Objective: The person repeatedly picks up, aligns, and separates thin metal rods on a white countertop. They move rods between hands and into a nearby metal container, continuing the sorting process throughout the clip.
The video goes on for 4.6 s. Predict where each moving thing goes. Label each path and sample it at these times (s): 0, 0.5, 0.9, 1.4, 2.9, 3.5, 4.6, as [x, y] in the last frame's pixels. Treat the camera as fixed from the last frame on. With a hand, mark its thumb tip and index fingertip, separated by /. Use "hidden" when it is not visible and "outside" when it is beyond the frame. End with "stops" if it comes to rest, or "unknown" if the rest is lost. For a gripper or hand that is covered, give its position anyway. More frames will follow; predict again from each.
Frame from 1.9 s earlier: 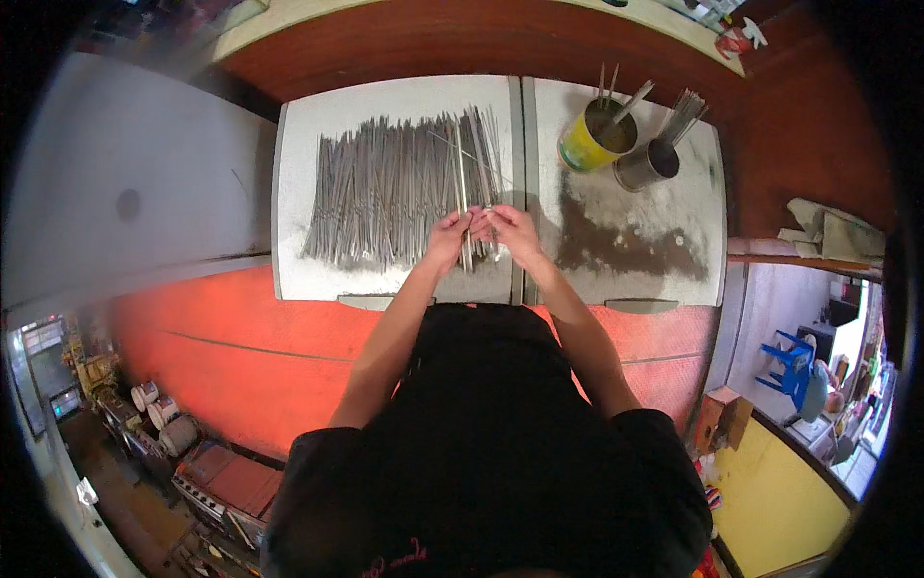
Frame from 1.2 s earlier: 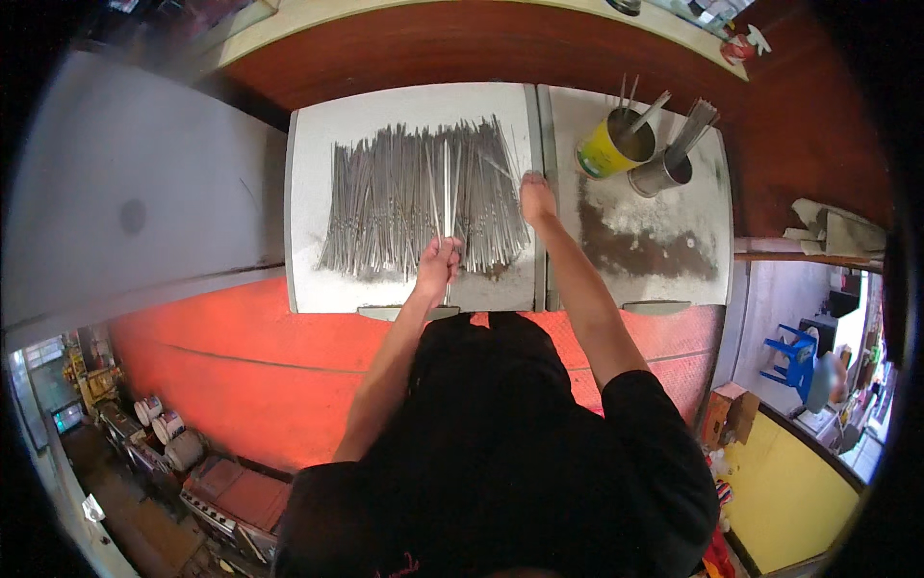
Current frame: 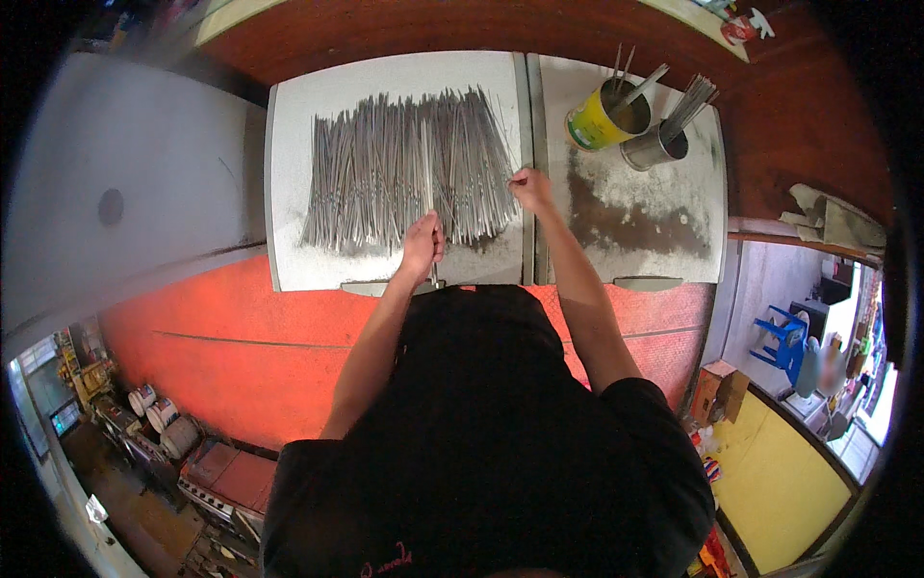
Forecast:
bundle of thin metal rods: [429, 197] [455, 171] [434, 177] [450, 177] [454, 187] [422, 193] [423, 193]
left hand: [433, 212]/[436, 230] [464, 190]/[460, 206] [445, 193]/[449, 207] [468, 189]/[465, 198] [466, 195]/[463, 208] [434, 201]/[433, 215] [433, 202]/[433, 224]
right hand: [509, 182]/[514, 183] [467, 229]/[469, 228] [491, 195]/[498, 196] [498, 199]/[502, 200] [470, 220]/[470, 219] [503, 191]/[508, 189] [482, 199]/[486, 199]

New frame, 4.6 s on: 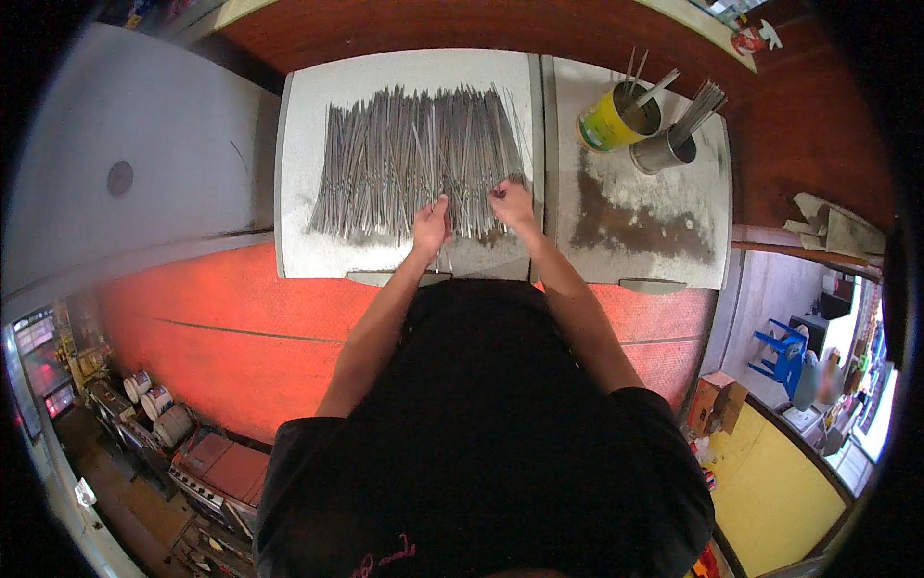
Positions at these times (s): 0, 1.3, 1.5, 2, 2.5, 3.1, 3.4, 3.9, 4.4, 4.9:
bundle of thin metal rods: [433, 185] [454, 173] [462, 172] [430, 177] [431, 184] [432, 183] [451, 180] [469, 178] [441, 189] [447, 201]
left hand: [443, 195]/[442, 216] [462, 182]/[463, 203] [471, 178]/[472, 197] [444, 183]/[440, 205] [445, 190]/[443, 211] [447, 191]/[444, 212] [467, 190]/[461, 205] [486, 189]/[480, 194] [454, 193]/[454, 212] [462, 234]/[460, 254]
right hand: [491, 195]/[495, 195] [496, 196]/[500, 202] [477, 215]/[479, 221] [485, 194]/[490, 198] [497, 194]/[503, 193] [498, 197]/[509, 197] [497, 196]/[500, 202] [491, 203]/[491, 205] [481, 218]/[487, 231] [443, 189]/[441, 192]

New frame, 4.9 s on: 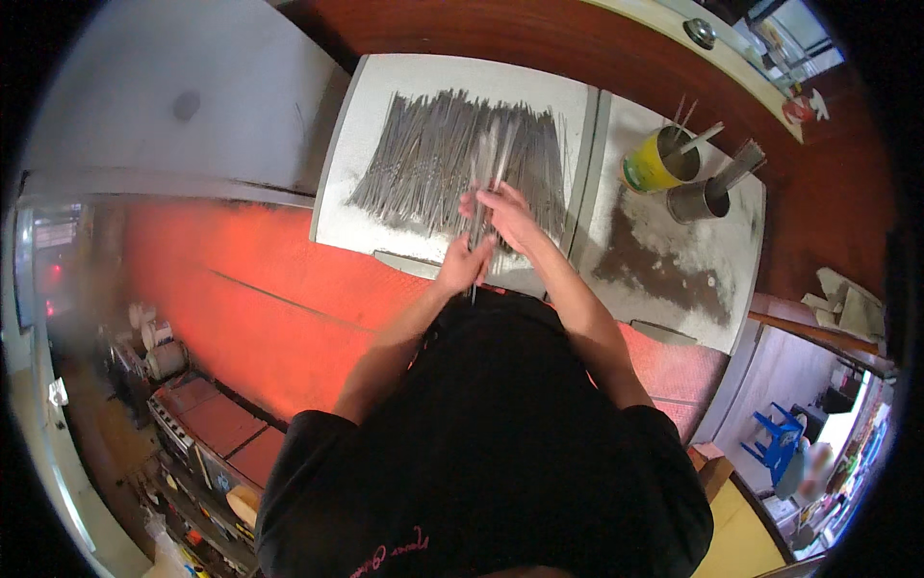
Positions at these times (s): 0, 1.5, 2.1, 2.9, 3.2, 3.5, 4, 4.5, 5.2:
bundle of thin metal rods: [484, 202] [342, 175] [341, 174] [355, 164] [338, 167] [317, 165] [329, 176] stops
left hand: [490, 238]/[485, 256] [350, 195]/[343, 208] [349, 197]/[341, 208] [362, 177]/[358, 191] [350, 172]/[346, 192] [328, 168]/[325, 186] [334, 192]/[327, 212] [334, 174]/[329, 194] [336, 181]/[334, 197]
right hand: [482, 190]/[480, 192] [423, 177]/[429, 182] [420, 175]/[432, 182] [385, 191]/[395, 191] [364, 199]/[374, 188] [424, 174]/[428, 161] [505, 191]/[508, 185] [413, 179]/[422, 179] [402, 177]/[411, 180]

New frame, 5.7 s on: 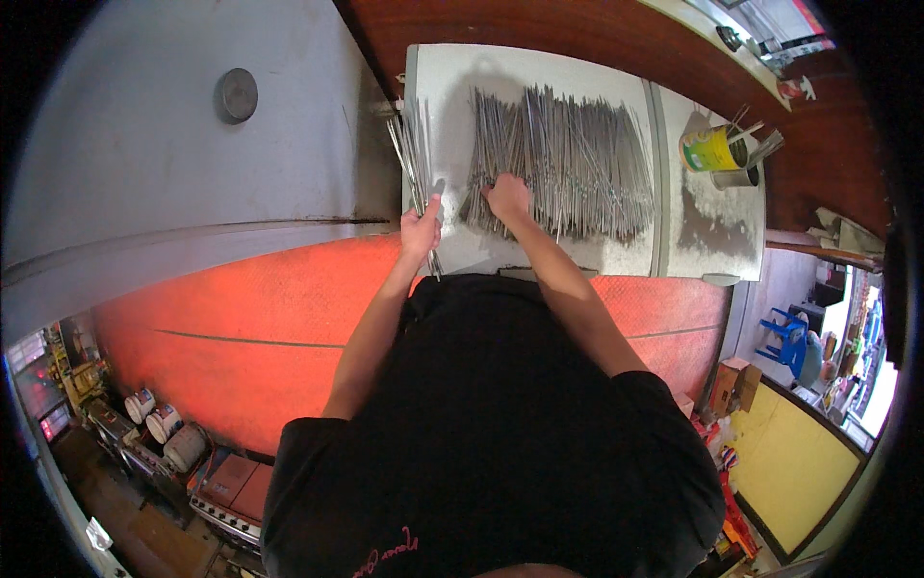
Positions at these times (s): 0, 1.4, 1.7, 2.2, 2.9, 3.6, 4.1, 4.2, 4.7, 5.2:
bundle of thin metal rods: [419, 188] [427, 171] [413, 180] [426, 184] [414, 183] [415, 189] [433, 182] [435, 180] stops
left hand: [437, 197]/[434, 216] [442, 185]/[440, 205] [430, 196]/[426, 211] [445, 197]/[441, 211] [432, 190]/[429, 208] [431, 197]/[429, 214] [449, 191]/[447, 206] stops
right hand: [483, 188]/[500, 187] [459, 210]/[462, 202] [482, 185]/[492, 183] [473, 198]/[478, 196] [559, 182]/[561, 181] [483, 180]/[489, 174] [492, 186]/[505, 185] [497, 187]/[509, 186] [487, 178]/[494, 181] [486, 185]/[500, 186]

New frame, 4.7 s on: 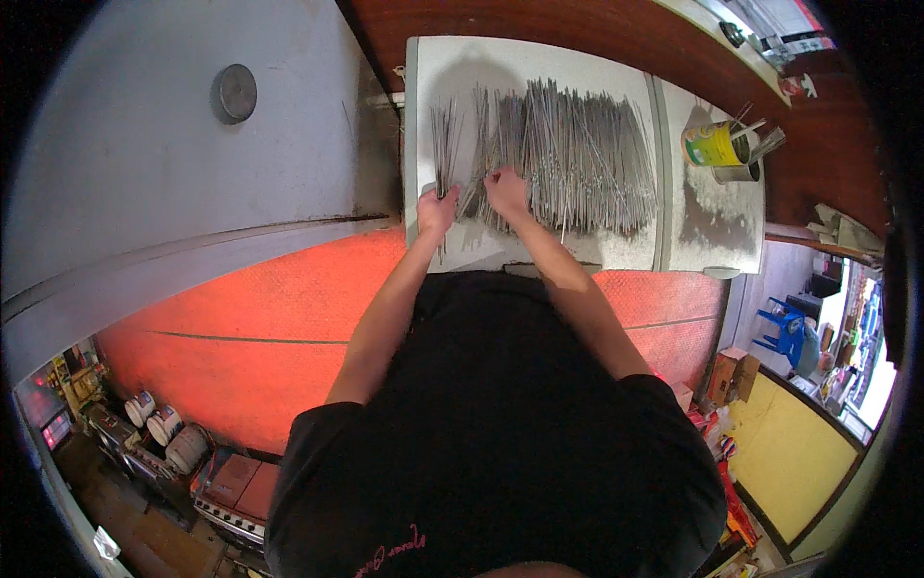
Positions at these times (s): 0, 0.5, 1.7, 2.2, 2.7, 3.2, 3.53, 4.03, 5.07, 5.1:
bundle of thin metal rods: [442, 173] [445, 173] [430, 171] [430, 178] [448, 174] [449, 173] [433, 174] [439, 177] [443, 156] [444, 155]
left hand: [456, 188]/[454, 199] [457, 186]/[453, 195] [446, 184]/[443, 199] [447, 192]/[443, 208] [470, 192]/[464, 203] [465, 187]/[459, 199] [452, 187]/[446, 199] [454, 191]/[451, 202] [460, 172]/[451, 178] [462, 172]/[450, 178]
right hand: [491, 174]/[498, 176] [490, 181]/[504, 181] [494, 186]/[496, 180] [489, 190]/[497, 186] [490, 199]/[499, 197] [472, 209]/[478, 211] [488, 196]/[498, 195] [477, 182]/[485, 183] [480, 201]/[492, 198] [481, 202]/[492, 199]

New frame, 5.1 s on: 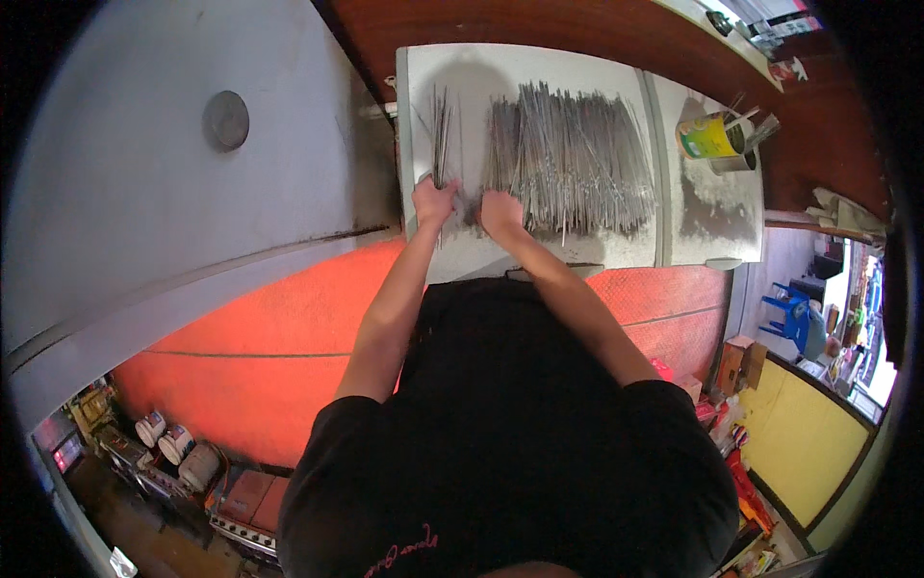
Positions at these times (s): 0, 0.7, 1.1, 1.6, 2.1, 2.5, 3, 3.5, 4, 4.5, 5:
bundle of thin metal rods: [439, 165] [441, 168] [460, 182] [593, 211] [801, 176] [751, 129] [722, 121] [729, 115] stops
left hand: [458, 181]/[447, 187] [462, 186]/[443, 187] [481, 192]/[474, 204] [553, 267]/[538, 274] [581, 217]/[571, 192] [491, 247]/[485, 236] [472, 229]/[464, 226] [520, 189]/[509, 165] [534, 193]/[527, 162] [548, 201]/[542, 170] [546, 198]/[536, 164]
right hand: [479, 209]/[490, 205] [492, 206]/[500, 207] [468, 248]/[474, 237] [563, 215]/[558, 211] [806, 153]/[792, 167] [755, 106]/[749, 114] [717, 110]/[717, 121] [688, 142]/[696, 134] [529, 159]/[533, 132] [548, 165]/[551, 139] [560, 169]/[564, 142]

